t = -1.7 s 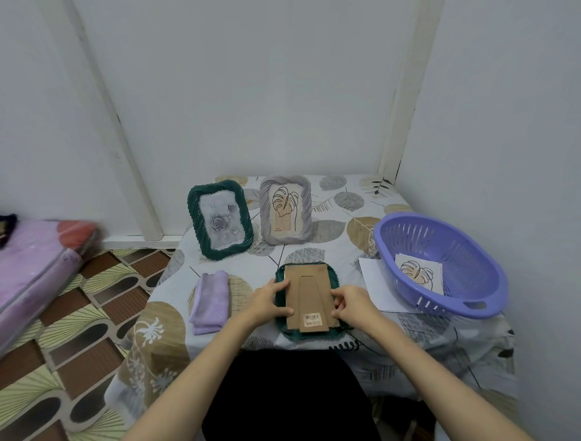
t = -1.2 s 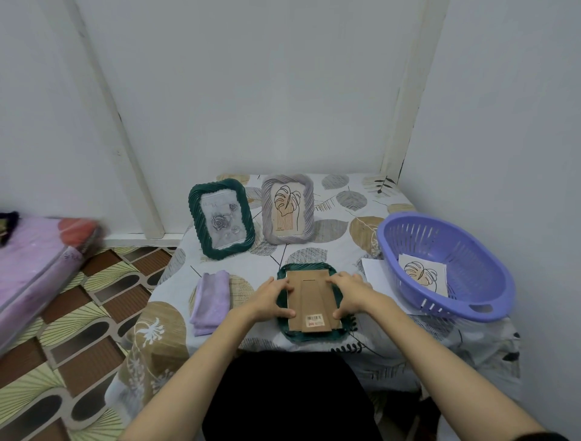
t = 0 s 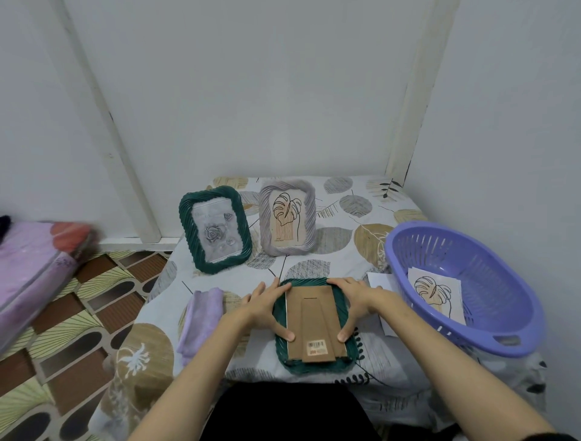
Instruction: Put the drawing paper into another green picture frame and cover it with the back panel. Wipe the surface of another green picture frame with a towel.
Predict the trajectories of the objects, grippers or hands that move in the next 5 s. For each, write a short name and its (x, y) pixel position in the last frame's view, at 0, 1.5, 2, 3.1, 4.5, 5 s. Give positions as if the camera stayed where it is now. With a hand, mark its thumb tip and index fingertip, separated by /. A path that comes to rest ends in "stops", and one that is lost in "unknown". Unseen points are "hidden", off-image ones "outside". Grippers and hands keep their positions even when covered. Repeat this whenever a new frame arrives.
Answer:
green picture frame with cat drawing: (315, 326) (315, 326) (315, 326) (312, 325) (291, 321) (289, 321)
folded lavender towel: (201, 322) (201, 322) (201, 322) (201, 322) (201, 322) (214, 325)
left hand: (294, 338)/(291, 283) (293, 361)/(299, 322) (296, 362)/(298, 324) (288, 339)/(285, 308) (272, 325)/(267, 310) (224, 321)/(209, 320)
right hand: (339, 339)/(327, 277) (336, 354)/(335, 333) (339, 357)/(339, 348) (339, 340)/(332, 328) (311, 348)/(323, 322) (308, 343)/(316, 302)

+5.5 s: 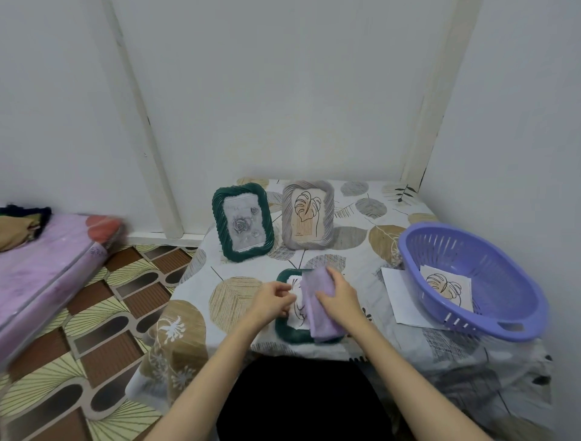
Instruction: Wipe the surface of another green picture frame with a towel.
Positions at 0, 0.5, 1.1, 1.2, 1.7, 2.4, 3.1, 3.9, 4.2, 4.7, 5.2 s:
folded lavender towel: (320, 303) (314, 286) (305, 280) (298, 281) (302, 283) (314, 283) (307, 280) (318, 303) (307, 312) (320, 313) (341, 304)
left hand: (294, 296)/(293, 290) (284, 295)/(282, 277) (284, 299)/(282, 278) (284, 300)/(281, 279) (284, 301)/(281, 279) (285, 302)/(282, 280) (290, 322)/(281, 279) stops
right hand: (320, 291)/(325, 264) (310, 314)/(314, 293) (306, 286)/(305, 272) (295, 287)/(291, 275) (307, 299)/(301, 280) (320, 306)/(314, 286) (300, 291)/(296, 285) (320, 311)/(310, 310) (311, 321)/(300, 328) (328, 322)/(314, 326) (354, 319)/(334, 317)

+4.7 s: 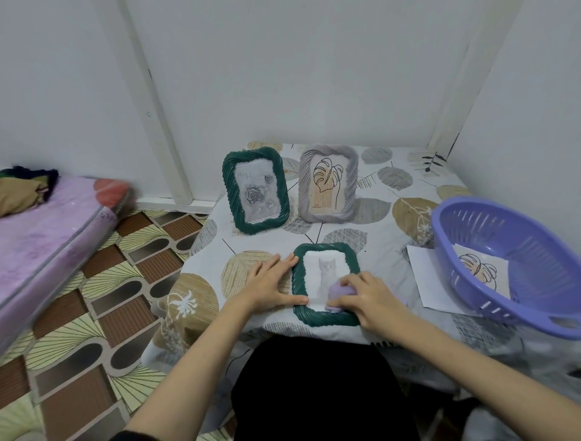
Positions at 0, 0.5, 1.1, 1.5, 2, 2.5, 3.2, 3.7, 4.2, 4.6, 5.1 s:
folded lavender towel: (340, 294) (361, 284) (359, 291) (360, 290) (363, 259) (355, 260) (342, 268) (349, 300) (347, 261) (306, 270) (241, 277)
left hand: (307, 300)/(297, 256) (308, 299)/(298, 256) (308, 300)/(298, 256) (309, 301)/(298, 257) (308, 300)/(298, 256) (308, 301)/(298, 255) (307, 301)/(298, 254) (306, 306)/(298, 255) (319, 236)/(321, 251) (302, 257)/(299, 259) (237, 259)/(234, 253)
right hand: (349, 304)/(333, 307) (376, 301)/(355, 297) (370, 307)/(348, 308) (375, 306)/(352, 303) (356, 272)/(354, 272) (339, 260)/(335, 251) (307, 268)/(304, 265) (338, 287)/(341, 280) (341, 263)/(356, 254) (314, 258)/(305, 251) (365, 276)/(370, 276)

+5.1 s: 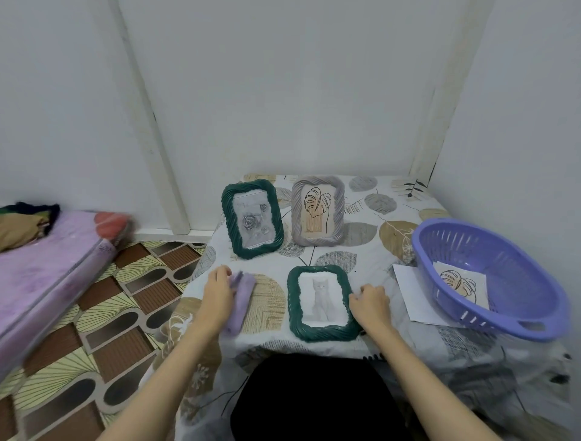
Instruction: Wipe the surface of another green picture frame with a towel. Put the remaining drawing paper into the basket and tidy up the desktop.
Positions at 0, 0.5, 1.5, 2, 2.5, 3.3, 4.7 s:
green picture frame with cat drawing: (322, 303) (322, 301) (378, 225) (389, 214) (385, 218) (386, 216) (390, 218)
folded lavender towel: (239, 303) (213, 317) (221, 301) stops
white paper with cat drawing: (420, 296) (420, 296) (420, 296) (420, 296) (420, 296) (420, 296) (379, 265)
left hand: (236, 281)/(232, 276) (268, 278)/(254, 259) (353, 229)/(345, 190) (364, 215)/(367, 181) (360, 223)/(360, 190) (359, 228)/(363, 200) (368, 268)/(365, 247)
right hand: (355, 294)/(361, 294) (344, 294)/(348, 302) (402, 220)/(416, 172) (408, 212)/(410, 178) (405, 217)/(403, 184) (441, 228)/(452, 191) (553, 291)/(538, 261)

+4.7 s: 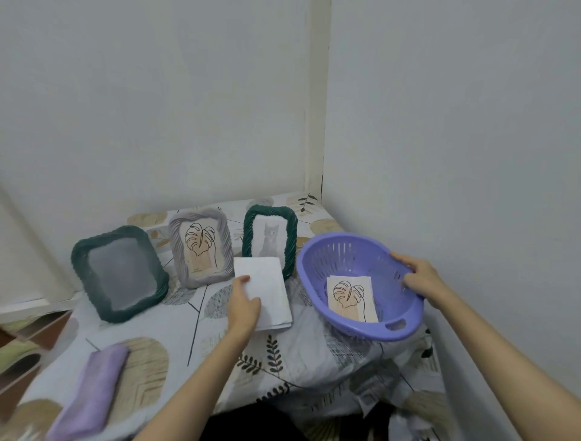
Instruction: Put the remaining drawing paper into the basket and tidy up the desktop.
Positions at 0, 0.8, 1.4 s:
white paper with cat drawing: (264, 293) (338, 259) (359, 281)
left hand: (252, 300)/(248, 277) (324, 255)/(336, 258) (340, 287)/(333, 272)
right hand: (404, 280)/(392, 255) (339, 239)/(320, 243) (370, 282)/(371, 272)

